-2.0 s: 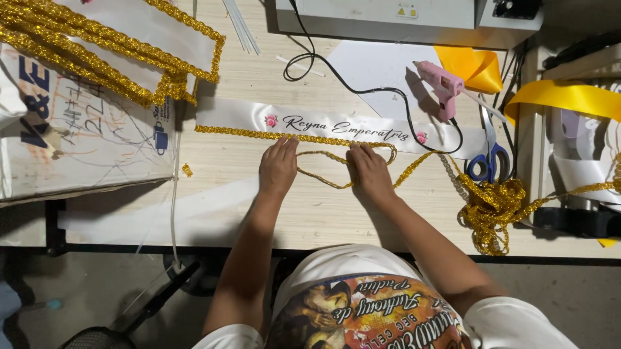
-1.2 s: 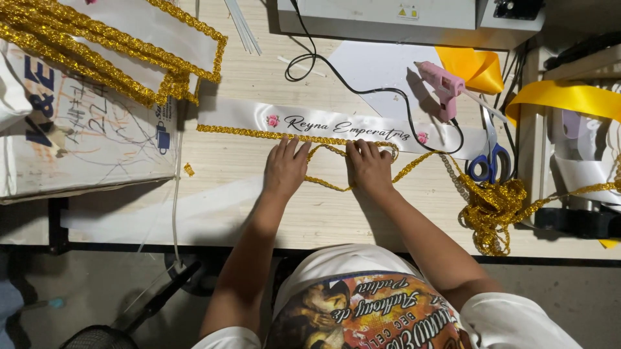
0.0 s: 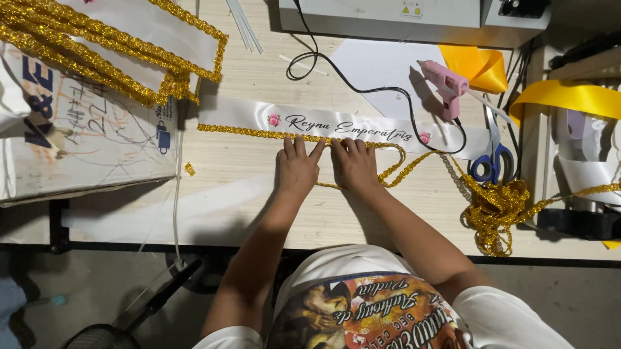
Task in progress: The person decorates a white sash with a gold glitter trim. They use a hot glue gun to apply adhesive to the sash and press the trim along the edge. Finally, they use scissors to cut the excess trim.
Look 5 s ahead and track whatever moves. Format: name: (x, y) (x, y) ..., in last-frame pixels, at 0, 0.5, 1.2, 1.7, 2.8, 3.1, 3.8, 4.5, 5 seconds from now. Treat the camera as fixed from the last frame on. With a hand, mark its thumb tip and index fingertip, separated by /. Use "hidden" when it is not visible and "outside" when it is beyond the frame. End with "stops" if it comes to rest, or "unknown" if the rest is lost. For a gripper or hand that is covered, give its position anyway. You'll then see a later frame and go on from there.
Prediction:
left hand: (313, 163)/(322, 139) (314, 163)/(322, 140) (311, 161)/(320, 138) (302, 155)/(303, 136) (305, 155)/(304, 137) (305, 155)/(304, 138) (317, 158)/(314, 138) stops
right hand: (339, 159)/(335, 139) (343, 160)/(341, 139) (353, 157)/(354, 141) (368, 153)/(370, 143) (324, 135)/(322, 132) (338, 130)/(341, 126) (362, 158)/(356, 140) (390, 154)/(385, 143) (334, 159)/(334, 140)

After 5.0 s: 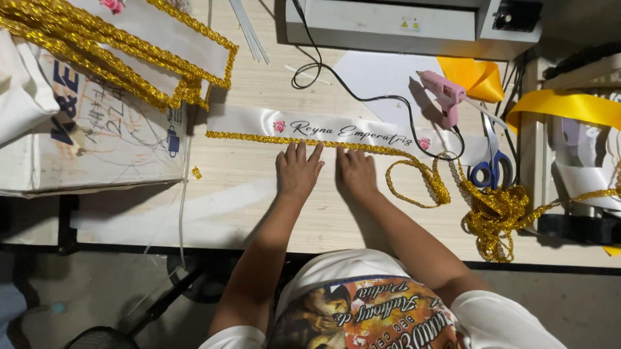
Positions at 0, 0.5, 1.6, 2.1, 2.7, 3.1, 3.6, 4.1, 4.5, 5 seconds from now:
gold glitter trim: (384, 151) (389, 152) (397, 156) stops
left hand: (323, 164)/(320, 142) (323, 163)/(320, 142) (229, 137)/(214, 137) (215, 143)/(198, 141) (266, 154)/(270, 140) (269, 154)/(274, 140) (269, 157)/(272, 139) (269, 157)/(273, 139) (268, 156)/(273, 138) (265, 137)/(262, 126)
right hand: (340, 164)/(340, 145) (359, 161)/(360, 149) (372, 160)/(371, 150) (374, 160)/(373, 151) (370, 164)/(369, 152) stops

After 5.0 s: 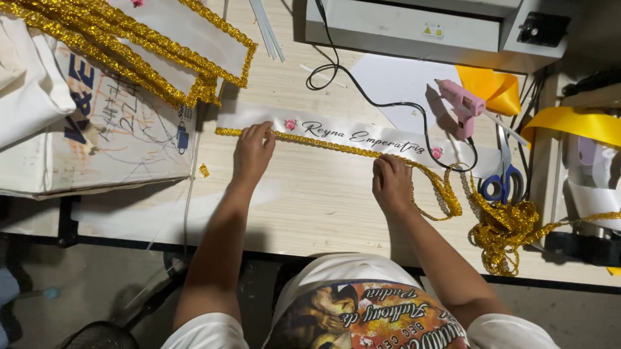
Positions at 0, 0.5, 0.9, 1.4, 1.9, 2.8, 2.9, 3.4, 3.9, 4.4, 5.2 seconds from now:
white satin sash with lettering: (359, 136) (360, 138) (359, 137) (358, 136) (361, 139) (335, 134) (336, 132) stops
gold glitter trim: (408, 163) (418, 168) (420, 169) (417, 168) (419, 165) (390, 161) (394, 162) (372, 163) (369, 187) (377, 167) (388, 169)
left hand: (273, 135)/(271, 124) (279, 140)/(279, 133) (273, 136)/(277, 128) (257, 132)/(255, 120) (224, 142)/(223, 139) (213, 134)/(180, 126) (226, 142)/(196, 132) (373, 169)/(370, 168) (311, 150)/(315, 151) (296, 145)/(294, 141) (339, 172)/(344, 165)
right hand: (379, 174)/(378, 160) (376, 164)/(382, 153) (380, 158)/(382, 153) (383, 160)/(381, 153) (379, 165)/(389, 155) (388, 167)/(393, 161) (397, 170)/(405, 162) (382, 182)/(381, 180) (417, 201)/(418, 198) (432, 230)/(428, 223) (428, 176)/(432, 167)

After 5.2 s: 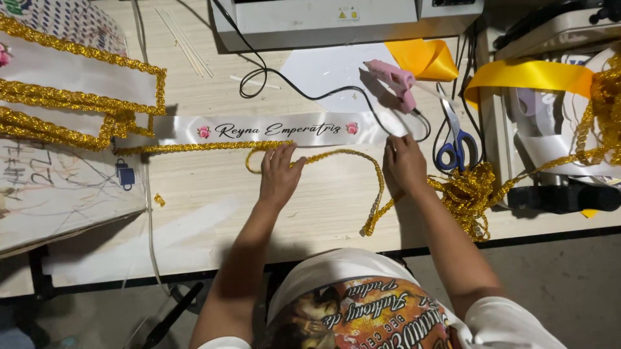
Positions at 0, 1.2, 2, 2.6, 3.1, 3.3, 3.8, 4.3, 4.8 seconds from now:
white satin sash with lettering: (273, 129) (270, 124) (254, 127) (257, 129) (258, 130) (257, 129) (259, 128) stops
gold glitter trim: (345, 151) (347, 159) (326, 152) (320, 154) (317, 156) (317, 155) (317, 156) (325, 156) (332, 159)
pink hot glue gun: (394, 80) (378, 53) (326, 119) (307, 121) (303, 124) (302, 123) (312, 123) (330, 123) (347, 125)
left hand: (299, 166)/(301, 158) (304, 163)/(293, 143) (291, 150)/(288, 145) (290, 149)/(284, 147) (290, 148)/(284, 147) (289, 149)/(285, 147) (293, 154)/(286, 147) (300, 162)/(286, 146) (302, 166)/(286, 146)
right hand: (388, 148)/(390, 138) (385, 68)/(392, 67) (339, 128)/(337, 124) (317, 128)/(321, 126) (311, 132)/(316, 125) (311, 132)/(320, 125) (322, 130)/(328, 127) (339, 130)/(344, 128) (355, 131)/(362, 131)

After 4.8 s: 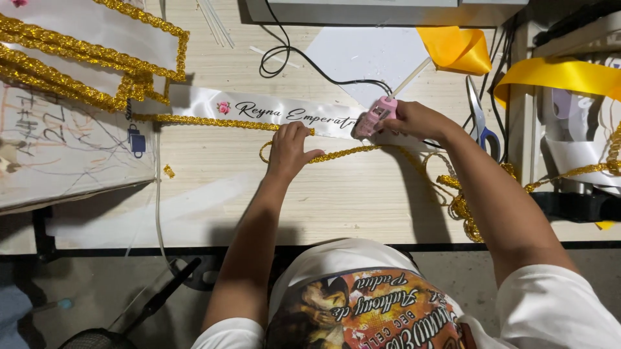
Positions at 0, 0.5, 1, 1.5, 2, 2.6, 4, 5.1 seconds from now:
gold glitter trim: (354, 150) (356, 150) (357, 150) (362, 151) (364, 151) (336, 160) (356, 149) (370, 136)
pink hot glue gun: (377, 116) (394, 118) (402, 122) (430, 122) (415, 43) (419, 46) stops
left hand: (322, 155)/(308, 132) (321, 155)/(309, 133) (321, 155)/(308, 133) (319, 157)/(307, 131) (320, 161)/(309, 133) (317, 147)/(308, 128) (306, 139)/(313, 126) (305, 138)/(314, 127)
right hand: (382, 123)/(389, 123) (400, 126)/(405, 126) (406, 133)/(408, 124) (436, 130)/(430, 124) (415, 58)/(417, 54) (353, 146)/(345, 143) (366, 153)/(367, 155) (381, 135)/(392, 138)

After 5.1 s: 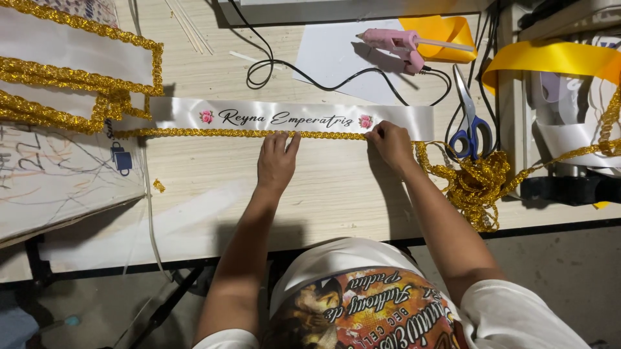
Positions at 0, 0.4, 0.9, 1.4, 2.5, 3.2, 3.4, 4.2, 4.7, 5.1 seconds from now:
left hand: (289, 144)/(296, 133) (288, 145)/(296, 132) (287, 145)/(295, 132) (291, 148)/(305, 132) (307, 151)/(313, 130) (307, 153)/(313, 132) (307, 152)/(313, 132) (308, 155)/(312, 131) (307, 155)/(301, 133) (307, 158)/(302, 136)
right hand: (365, 134)/(376, 136) (369, 134)/(378, 134) (368, 134)/(376, 132) (372, 131)/(377, 126) (366, 139)/(365, 130) (329, 155)/(327, 137) (341, 157)/(339, 137) (360, 153)/(356, 134) (371, 149)/(366, 130) (311, 159)/(309, 140)

